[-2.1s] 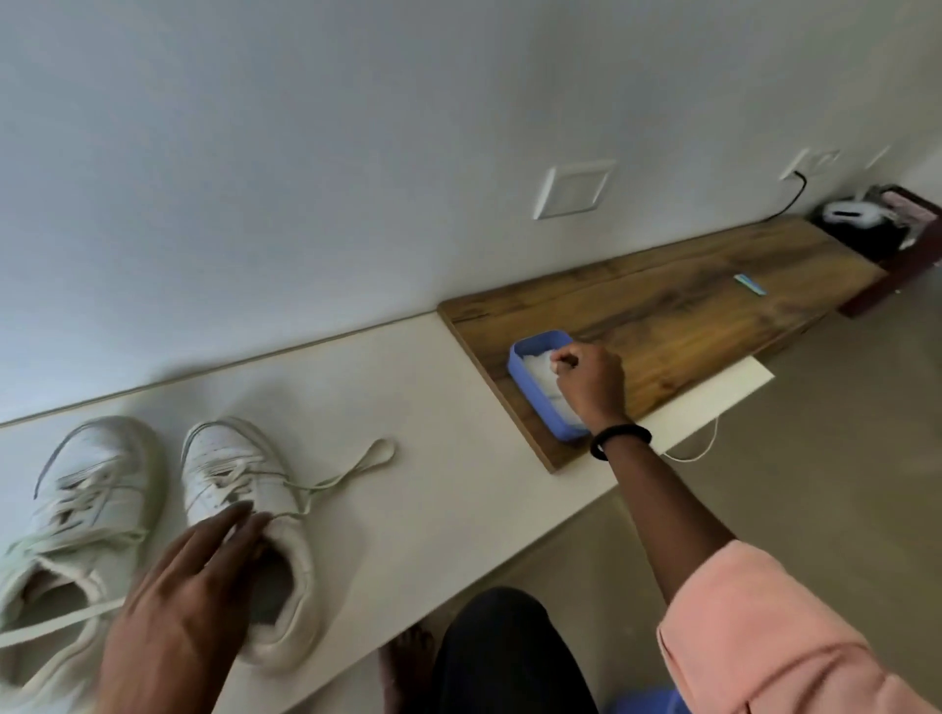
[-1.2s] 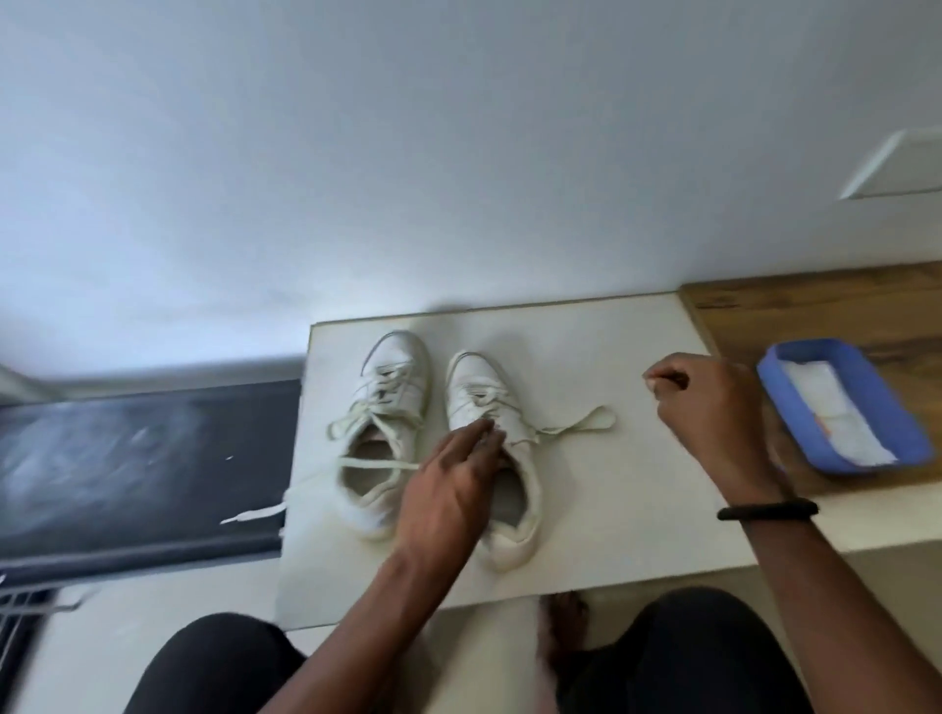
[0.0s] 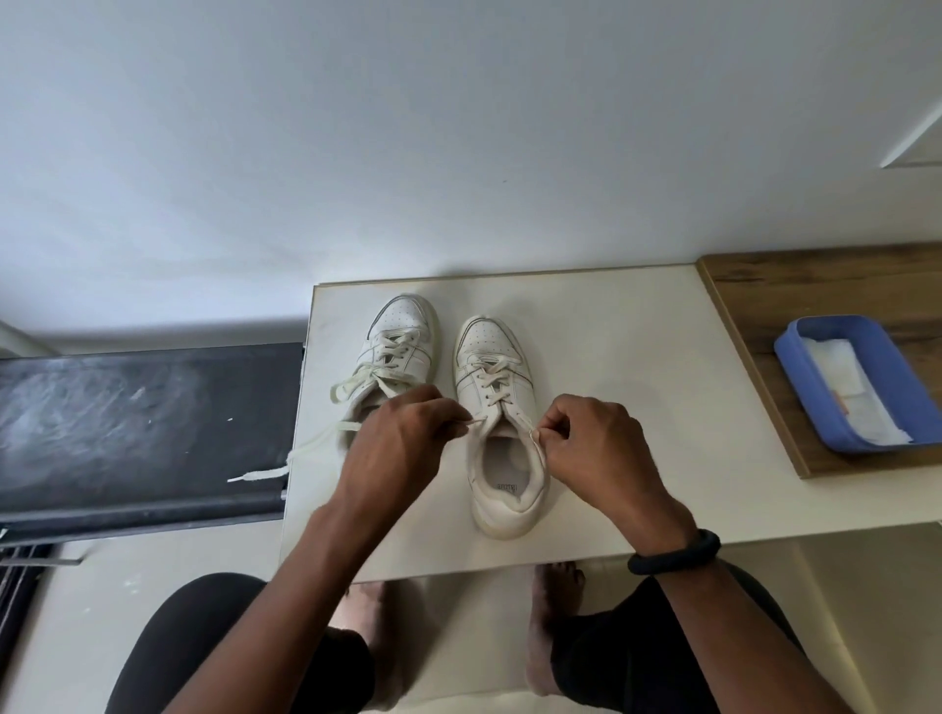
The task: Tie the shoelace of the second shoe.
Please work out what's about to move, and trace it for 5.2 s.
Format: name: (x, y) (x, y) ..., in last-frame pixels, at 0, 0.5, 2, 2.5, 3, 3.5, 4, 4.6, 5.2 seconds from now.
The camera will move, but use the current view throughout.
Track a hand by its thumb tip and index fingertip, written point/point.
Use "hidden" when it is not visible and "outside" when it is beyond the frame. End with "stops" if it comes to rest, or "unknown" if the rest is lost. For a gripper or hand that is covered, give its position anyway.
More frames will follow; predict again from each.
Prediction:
white shoelace: (508, 423) (560, 374) (508, 388) (537, 375) (520, 380) (518, 384) (504, 402) (509, 390) (515, 386)
left hand: (463, 422)/(469, 414) (494, 417)/(489, 421) (497, 382)/(489, 385) (498, 413)/(483, 415) (497, 406)/(486, 408) (493, 409)/(484, 410) (489, 402)/(478, 410) (487, 404)/(477, 392) (491, 401)/(481, 415)
right hand: (539, 429)/(544, 433) (614, 344)/(610, 330) (512, 398)/(503, 411) (621, 342)/(611, 329) (560, 371)/(551, 355) (522, 396)/(533, 395) (498, 405)/(492, 398) (490, 411)/(489, 407) (512, 392)/(504, 412)

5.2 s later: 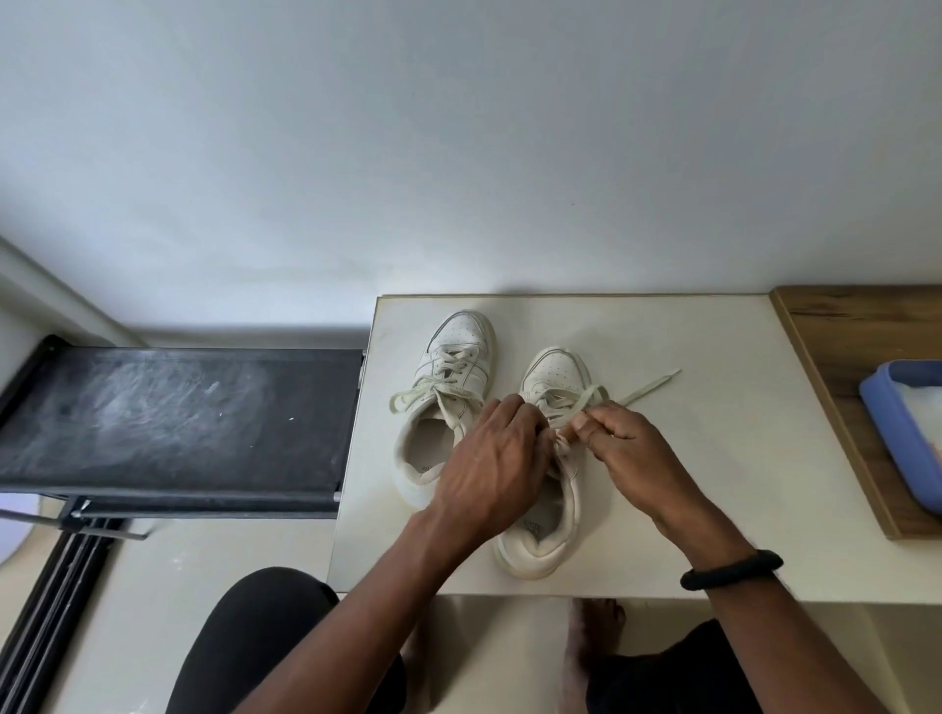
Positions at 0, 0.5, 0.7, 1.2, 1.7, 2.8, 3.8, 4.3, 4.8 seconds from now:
white shoelace: (574, 411) (577, 409) (573, 418) (576, 422) (557, 418) (595, 438) (582, 438) (566, 443) (566, 443)
left hand: (550, 425)/(538, 437) (542, 423)/(536, 437) (546, 421)/(534, 434) (537, 427)/(529, 431) (522, 436)/(523, 444) (544, 418)/(530, 424) (549, 428)/(535, 426) (523, 435)/(509, 442) (504, 438)/(503, 443)
right hand: (570, 417)/(561, 437) (553, 447)/(572, 452) (576, 432)/(600, 457) (545, 460)/(561, 461) (533, 428)/(560, 434) (653, 406)/(652, 399) (578, 453)/(592, 453) (616, 443)/(622, 451) (653, 441)/(656, 454)

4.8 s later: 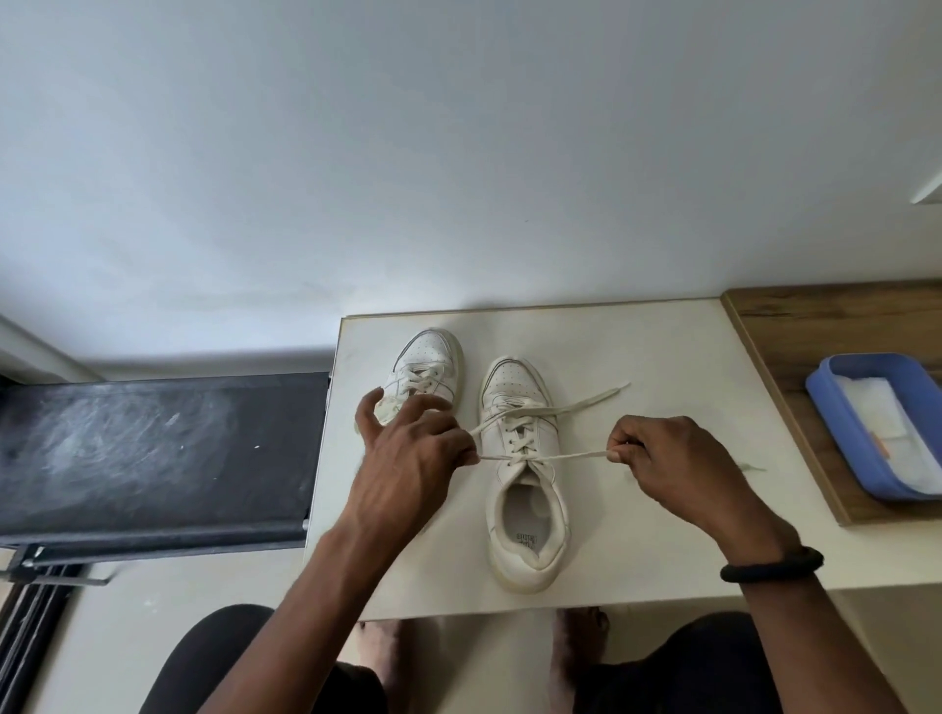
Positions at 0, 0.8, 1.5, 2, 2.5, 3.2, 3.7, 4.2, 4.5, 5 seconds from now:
white shoelace: (530, 455) (545, 437) (528, 440) (528, 439) (524, 440) (525, 437) (519, 437) (523, 444) (519, 438) (527, 449)
left hand: (468, 453)/(468, 458) (507, 421)/(520, 432) (534, 445)/(517, 420) (524, 439)/(517, 437) (514, 433)/(511, 431) (516, 426)/(502, 443) (510, 420)/(498, 444) (517, 433)/(503, 450) (510, 430)/(500, 449) (504, 430)/(499, 457)
right hand: (614, 447)/(617, 460) (586, 403)/(572, 409) (527, 438)/(526, 424) (533, 424)/(529, 427) (531, 439)/(516, 426) (532, 434)/(536, 433) (510, 449)/(510, 439) (533, 445)/(535, 460) (503, 450)/(511, 439) (544, 461)/(553, 472)

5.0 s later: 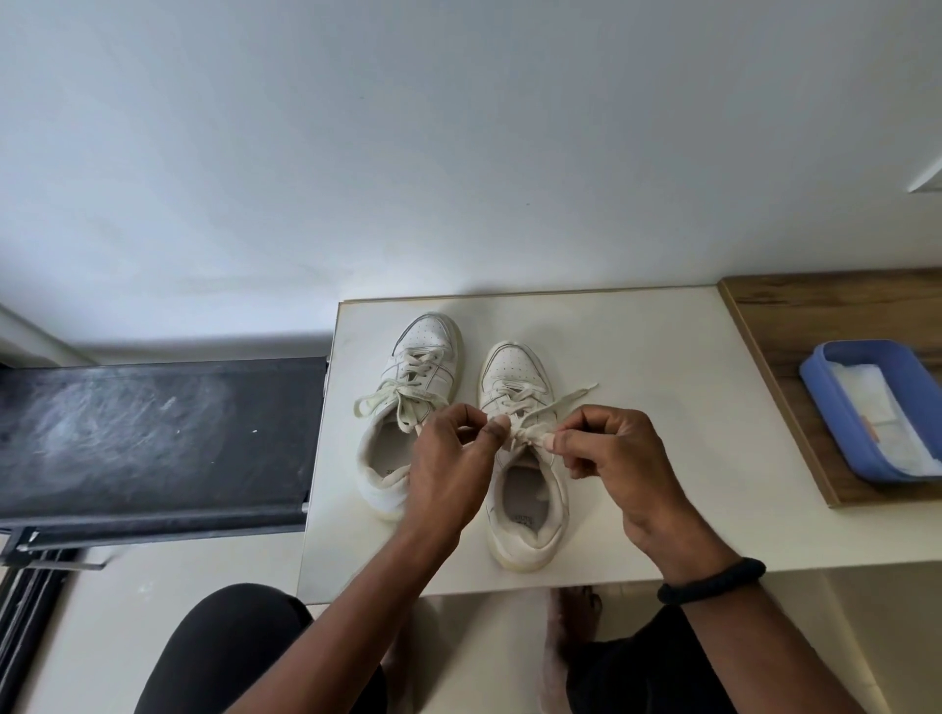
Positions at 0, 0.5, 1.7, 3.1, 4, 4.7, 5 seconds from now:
white shoelace: (528, 431) (533, 442) (538, 435) (528, 486) (515, 445) (527, 446) (529, 448)
left hand: (505, 413)/(500, 439) (478, 429)/(469, 438) (525, 440)/(533, 423) (508, 432)/(513, 424) (507, 440)/(527, 427) (517, 434)/(520, 431) (517, 437)/(517, 434)
right hand: (545, 443)/(554, 453) (587, 459)/(599, 469) (552, 453)/(548, 436) (558, 608)/(532, 607) (509, 452)/(500, 477) (542, 449)/(548, 465) (532, 454)/(540, 459)

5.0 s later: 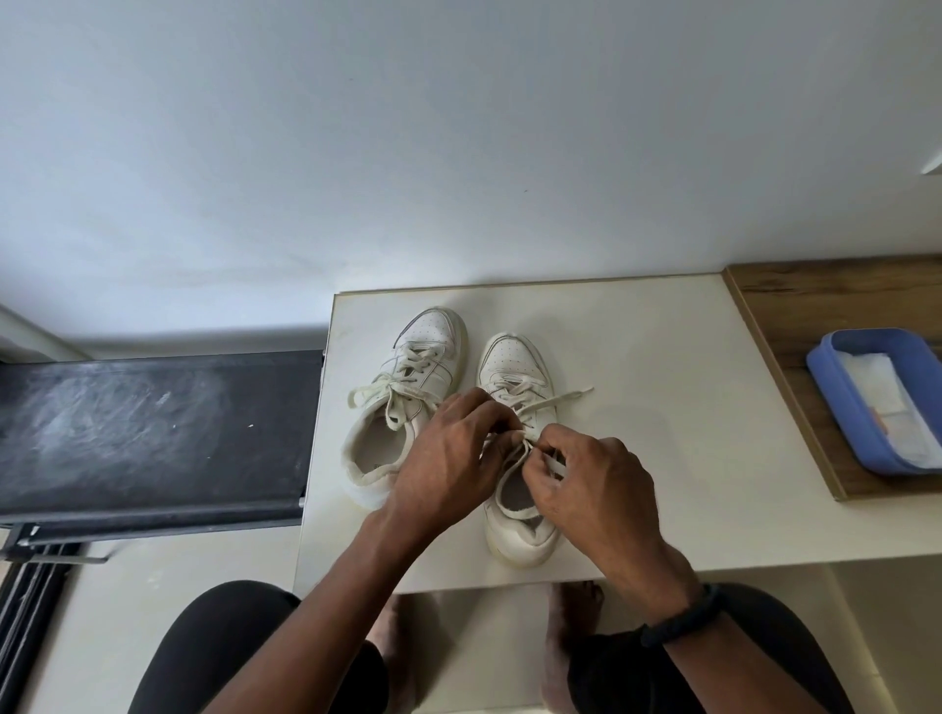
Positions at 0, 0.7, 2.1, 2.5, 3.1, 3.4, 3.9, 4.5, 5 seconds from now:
left hand: (515, 430)/(515, 428) (514, 425)/(510, 427) (503, 427)/(505, 423) (496, 431)/(506, 429) (510, 421)/(509, 425) (511, 420)/(511, 418) (511, 419)/(511, 425) (489, 419)/(508, 426) (509, 421)/(518, 420)
right hand: (531, 448)/(538, 453) (533, 444)/(542, 464) (521, 436)/(529, 438) (524, 438)/(520, 427) (528, 450)/(539, 440) (533, 441)/(539, 440) (528, 430)/(534, 436) (523, 436)/(526, 426) (525, 440)/(536, 434)

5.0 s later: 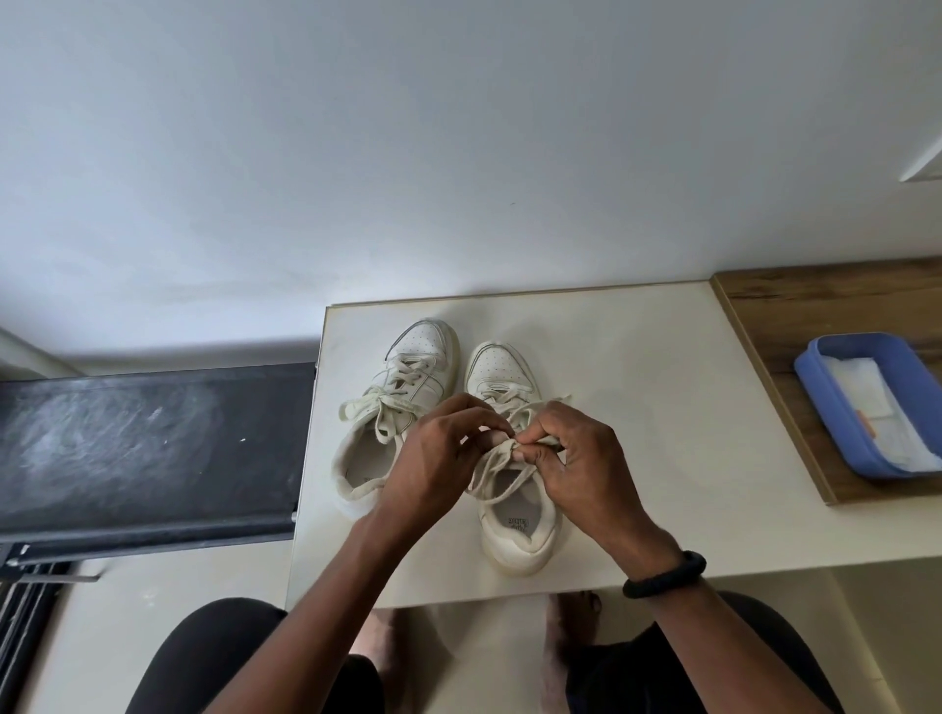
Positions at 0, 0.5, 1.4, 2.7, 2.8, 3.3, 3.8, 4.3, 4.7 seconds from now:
white sneaker: (509, 455) (501, 457) (490, 453) (528, 447) stops
white shoelace: (508, 449) (507, 445) (488, 437) (540, 430) (540, 428) (542, 415) (540, 411) (539, 407) (552, 415)
left hand: (500, 432)/(508, 430) (461, 416)/(461, 419) (453, 409)/(451, 412) (513, 439)/(517, 414) (511, 434)/(514, 424) (528, 425)/(518, 420) (522, 445)/(519, 440) (522, 456)/(523, 449) (524, 455)/(525, 448)
right hand: (517, 451)/(527, 445) (547, 461)/(548, 452) (494, 470)/(501, 426) (536, 453)/(548, 426) (551, 439)/(552, 423) (566, 405)/(541, 384) (569, 351)/(559, 343) (569, 339)/(561, 339) (612, 337)/(597, 312)

